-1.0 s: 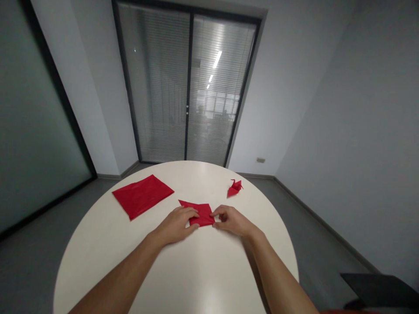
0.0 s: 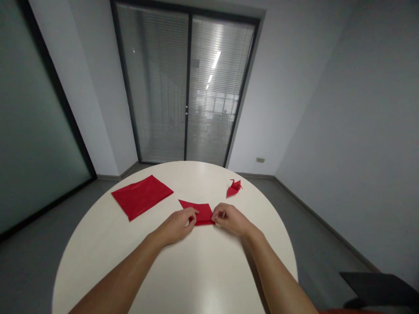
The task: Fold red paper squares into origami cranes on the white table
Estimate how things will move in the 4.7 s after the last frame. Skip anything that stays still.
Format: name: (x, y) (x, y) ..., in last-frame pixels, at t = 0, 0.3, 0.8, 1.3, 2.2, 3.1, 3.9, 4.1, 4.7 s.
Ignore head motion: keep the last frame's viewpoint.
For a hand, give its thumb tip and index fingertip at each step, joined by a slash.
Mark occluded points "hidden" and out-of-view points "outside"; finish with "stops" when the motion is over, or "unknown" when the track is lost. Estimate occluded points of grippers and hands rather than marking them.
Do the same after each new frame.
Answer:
left hand: (194, 220)/(197, 223) (194, 221)/(198, 220) (196, 215)/(197, 215) (193, 213)/(195, 212) (192, 209)/(192, 212) (199, 234)/(203, 223) (198, 222)/(205, 221) (200, 228)/(206, 221) (195, 223)/(202, 221)
right hand: (215, 220)/(213, 220) (213, 214)/(212, 216) (208, 216)/(209, 204) (206, 223)/(210, 195) (209, 212)/(207, 211) (208, 224)/(202, 224) (209, 216)/(202, 217) (204, 220)/(199, 216) (209, 217)/(201, 210)

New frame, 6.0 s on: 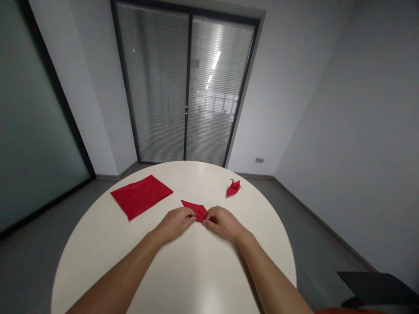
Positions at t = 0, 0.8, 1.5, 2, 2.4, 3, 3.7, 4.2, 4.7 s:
partly folded red origami paper: (198, 212) (200, 215) (201, 211) (201, 213) (203, 216) stops
left hand: (195, 218)/(196, 220) (192, 216)/(197, 214) (199, 220)/(199, 211) (201, 223)/(200, 211) (202, 229)/(205, 217) (199, 227)/(205, 217) (202, 238)/(207, 223) (202, 239)/(211, 222) (203, 240)/(208, 218)
right hand: (204, 222)/(207, 225) (208, 222)/(202, 219) (205, 226)/(200, 226) (204, 225)/(199, 216) (205, 223)/(203, 208) (202, 240)/(204, 206) (204, 226)/(208, 205) (211, 217)/(207, 206) (212, 218)/(204, 215)

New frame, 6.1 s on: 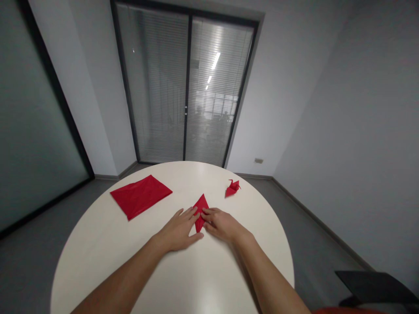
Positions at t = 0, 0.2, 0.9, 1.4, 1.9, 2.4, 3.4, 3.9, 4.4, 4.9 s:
left hand: (203, 235)/(203, 215) (201, 229)/(204, 216) (200, 229)/(203, 210) (200, 232)/(205, 208) (199, 231)/(204, 208) (199, 229)/(202, 207) (200, 230)/(203, 207) (198, 227)/(201, 207) (199, 223)/(201, 205) (195, 211)/(195, 202)
right hand: (205, 224)/(200, 221) (205, 221)/(200, 220) (207, 212)/(201, 208) (211, 211)/(206, 207) (206, 213)/(205, 215) (210, 218)/(205, 217) (209, 215)/(202, 213) (212, 219)/(202, 212) (210, 220)/(208, 221) (211, 214)/(210, 215)

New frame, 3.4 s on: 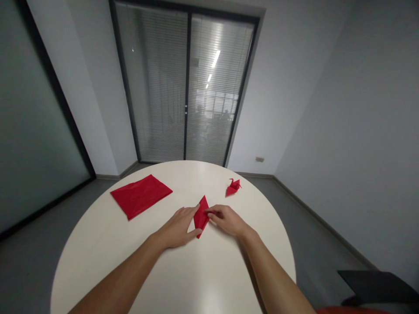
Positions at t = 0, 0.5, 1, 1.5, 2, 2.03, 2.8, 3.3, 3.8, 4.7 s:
left hand: (201, 231)/(203, 207) (199, 227)/(202, 207) (199, 223)/(201, 205) (195, 211)/(196, 202) (195, 207)/(193, 209) (195, 207)/(193, 209) (196, 208)/(194, 210) (191, 211)/(194, 209) (189, 212)/(192, 209) (195, 213)/(198, 207)
right hand: (210, 215)/(203, 212) (213, 219)/(203, 212) (211, 220)/(209, 220) (212, 214)/(211, 215) (212, 212)/(212, 213) (212, 212)/(212, 213) (214, 208)/(212, 208) (212, 214)/(207, 207) (212, 214)/(207, 211) (209, 215)/(208, 207)

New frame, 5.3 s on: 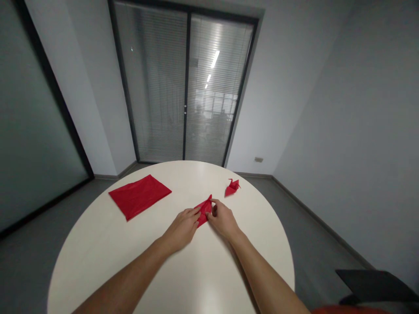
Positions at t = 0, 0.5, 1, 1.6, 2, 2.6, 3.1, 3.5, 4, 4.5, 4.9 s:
left hand: (197, 221)/(206, 215) (194, 224)/(206, 216) (191, 227)/(205, 221) (191, 228)/(205, 223) (192, 228)/(205, 218) (196, 226)/(206, 220) (191, 222)/(201, 219) (196, 226)/(202, 221) (193, 221)/(195, 224) (189, 222)/(191, 225) (190, 222)/(198, 217)
right hand: (209, 213)/(210, 200) (213, 209)/(208, 201) (216, 206)/(212, 199) (219, 210)/(214, 210) (218, 208)/(213, 207) (205, 217)/(204, 205) (199, 227)/(200, 207) (199, 224)/(196, 212) (204, 221)/(198, 221) (207, 218)/(206, 221) (207, 216)/(205, 217)

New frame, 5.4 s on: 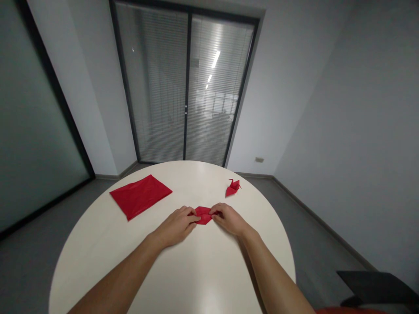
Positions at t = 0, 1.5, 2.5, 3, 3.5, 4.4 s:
right hand: (215, 217)/(209, 216) (207, 219)/(206, 209) (205, 225)/(199, 223) (204, 220)/(201, 223) (206, 219)/(202, 213) (210, 214)/(206, 213)

